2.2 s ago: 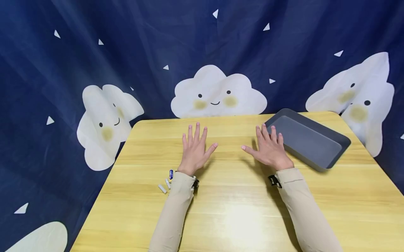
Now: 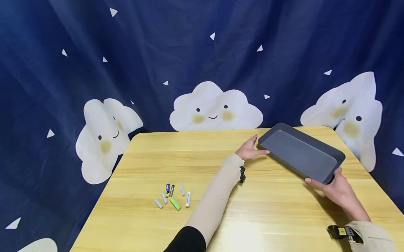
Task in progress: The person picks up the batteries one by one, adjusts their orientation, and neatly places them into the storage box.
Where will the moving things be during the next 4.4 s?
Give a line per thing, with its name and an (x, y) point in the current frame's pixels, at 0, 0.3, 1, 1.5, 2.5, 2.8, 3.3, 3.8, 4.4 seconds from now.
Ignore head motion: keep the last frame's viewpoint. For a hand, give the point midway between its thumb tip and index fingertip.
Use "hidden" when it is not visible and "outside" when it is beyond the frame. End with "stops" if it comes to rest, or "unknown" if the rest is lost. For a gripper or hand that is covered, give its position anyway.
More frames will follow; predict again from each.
dark gray rectangular tray: (301, 153) (300, 153) (293, 153) (284, 153) (260, 154) (253, 153) (240, 152) (233, 152) (232, 153)
left hand: (263, 143) (268, 145) (264, 148) (256, 150) (233, 158) (225, 160) (213, 159) (209, 162) (208, 166)
right hand: (322, 173) (323, 172) (316, 172) (308, 169) (285, 164) (279, 162) (264, 158) (256, 158) (254, 160)

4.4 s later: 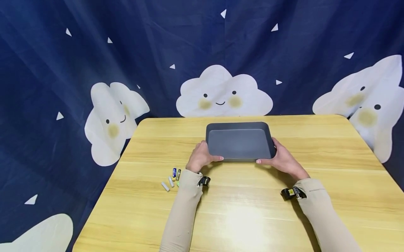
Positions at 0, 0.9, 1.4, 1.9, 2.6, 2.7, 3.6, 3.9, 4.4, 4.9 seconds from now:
left hand: (215, 154) (214, 153) (210, 147) (199, 133) (180, 156) (179, 159) (186, 174) (188, 177) (189, 176) (190, 173)

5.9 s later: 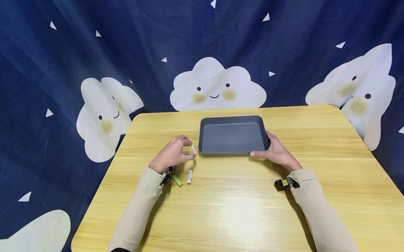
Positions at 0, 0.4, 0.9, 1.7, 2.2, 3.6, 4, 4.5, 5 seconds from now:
light gray battery: (194, 149) (198, 143) (200, 134) (206, 133) (207, 136) (206, 137) stops
left hand: (193, 152) (197, 144) (198, 136) (204, 136) (205, 139) (204, 139) (198, 128) (179, 150) (173, 168)

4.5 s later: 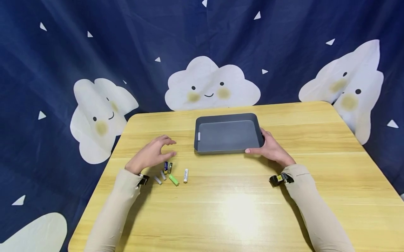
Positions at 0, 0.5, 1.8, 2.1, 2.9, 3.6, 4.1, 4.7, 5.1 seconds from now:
black and yellow battery: (170, 168) (170, 168) (171, 164) (173, 159) (179, 144) (188, 134) (193, 131) (200, 131) (201, 134)
left hand: (174, 149) (169, 168) (171, 166) (172, 161) (179, 146) (189, 136) (193, 133) (200, 132) (201, 136)

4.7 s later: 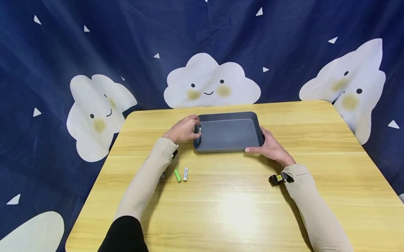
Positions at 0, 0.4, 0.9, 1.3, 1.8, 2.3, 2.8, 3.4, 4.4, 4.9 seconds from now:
left hand: (200, 131) (201, 134) (200, 136) (200, 137) (199, 137) (194, 126) (173, 131) (161, 162) (162, 176) (161, 173)

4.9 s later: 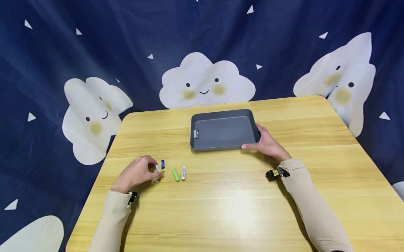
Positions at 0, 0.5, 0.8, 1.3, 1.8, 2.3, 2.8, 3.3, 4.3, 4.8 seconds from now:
light gray battery: (158, 169) (167, 149) (176, 138) (183, 129) (191, 122) (197, 123) (198, 129) (199, 132) stops
left hand: (158, 173) (168, 152) (176, 141) (183, 131) (190, 125) (198, 127) (199, 130) (199, 135) stops

